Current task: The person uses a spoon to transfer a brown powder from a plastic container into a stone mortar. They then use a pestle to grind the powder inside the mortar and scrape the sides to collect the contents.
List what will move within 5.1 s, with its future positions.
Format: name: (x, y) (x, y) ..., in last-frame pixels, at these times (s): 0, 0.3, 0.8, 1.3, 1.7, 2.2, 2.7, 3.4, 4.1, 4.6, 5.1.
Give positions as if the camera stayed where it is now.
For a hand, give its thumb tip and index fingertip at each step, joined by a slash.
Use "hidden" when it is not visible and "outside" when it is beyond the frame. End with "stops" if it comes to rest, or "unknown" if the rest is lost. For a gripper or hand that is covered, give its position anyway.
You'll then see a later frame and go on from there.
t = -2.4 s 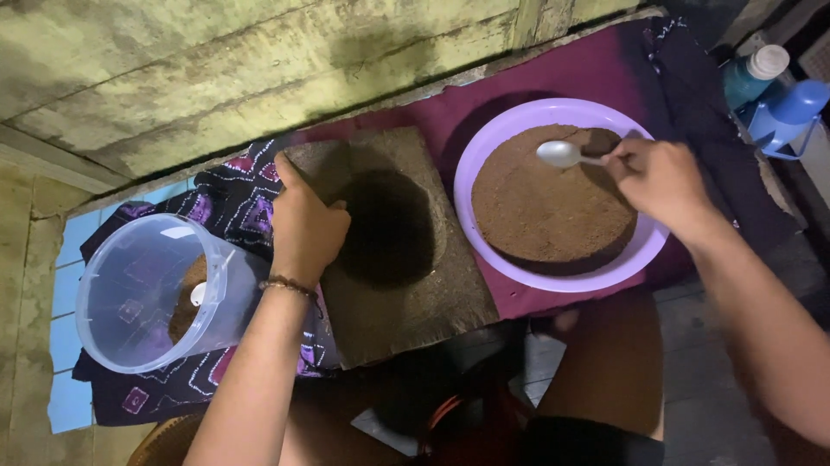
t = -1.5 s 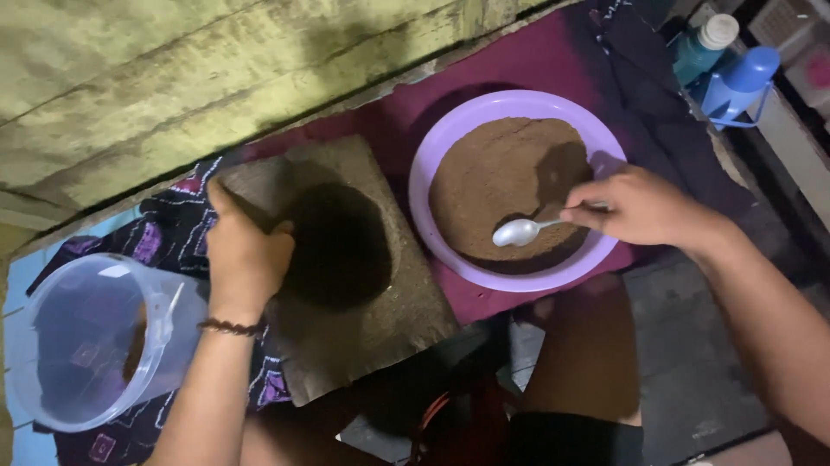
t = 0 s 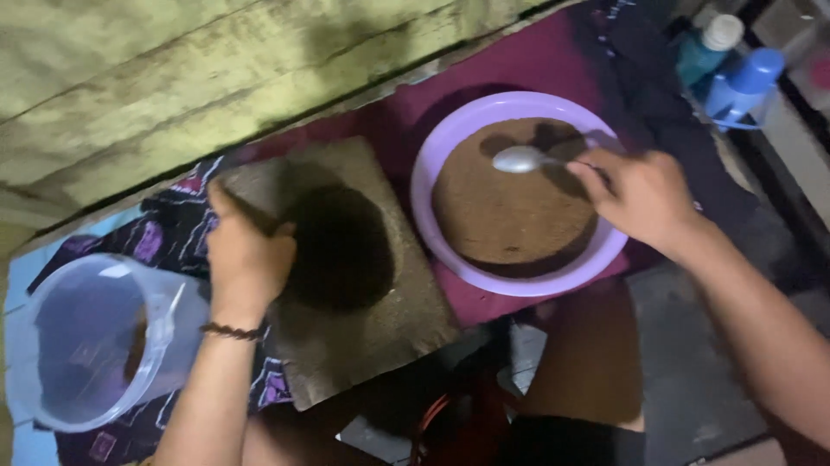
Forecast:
metal spoon: (534, 160) (554, 158) (359, 230) (360, 238) (362, 243) (362, 261) (362, 282) (375, 250) (540, 179) (547, 164) (511, 207)
right hand: (577, 169)/(582, 167) (608, 192)/(593, 173) (414, 234)/(382, 228) (392, 231)/(368, 245) (406, 241)/(405, 251) (382, 269)/(423, 279) (381, 268)/(407, 282) (402, 225)/(407, 234) (575, 168)/(580, 176) (576, 182)/(585, 174) (547, 201)/(549, 207)

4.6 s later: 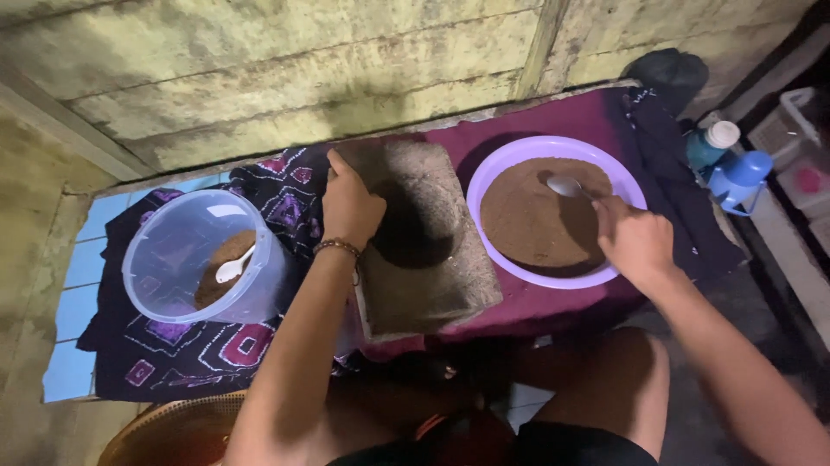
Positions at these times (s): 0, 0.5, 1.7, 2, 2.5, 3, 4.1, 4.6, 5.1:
metal spoon: (578, 193) (544, 223) (564, 202) (544, 217) (574, 188) (561, 210) (521, 210) (556, 192) (593, 188)
right hand: (601, 209)/(607, 205) (575, 221)/(575, 228) (598, 205)/(593, 210) (585, 218)/(578, 221) (605, 189)/(604, 191) (600, 210)/(592, 214) (551, 207)/(545, 212) (601, 199)/(586, 199) (629, 189)/(624, 192)

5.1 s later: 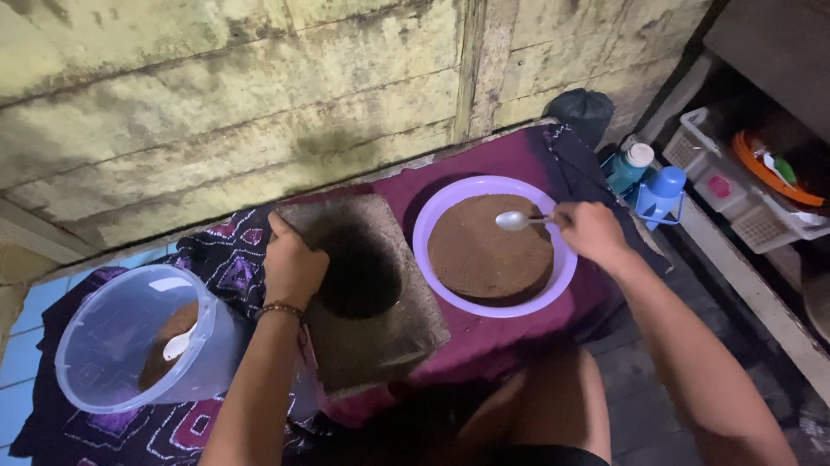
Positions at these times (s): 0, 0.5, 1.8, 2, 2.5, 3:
metal spoon: (525, 220) (515, 243) (528, 230) (529, 230) (510, 234) (511, 223)
right hand: (556, 217)/(552, 220) (545, 234)/(544, 237) (556, 230)/(553, 231) (557, 226)/(556, 228) (543, 230)/(537, 232) (541, 237)/(538, 233)

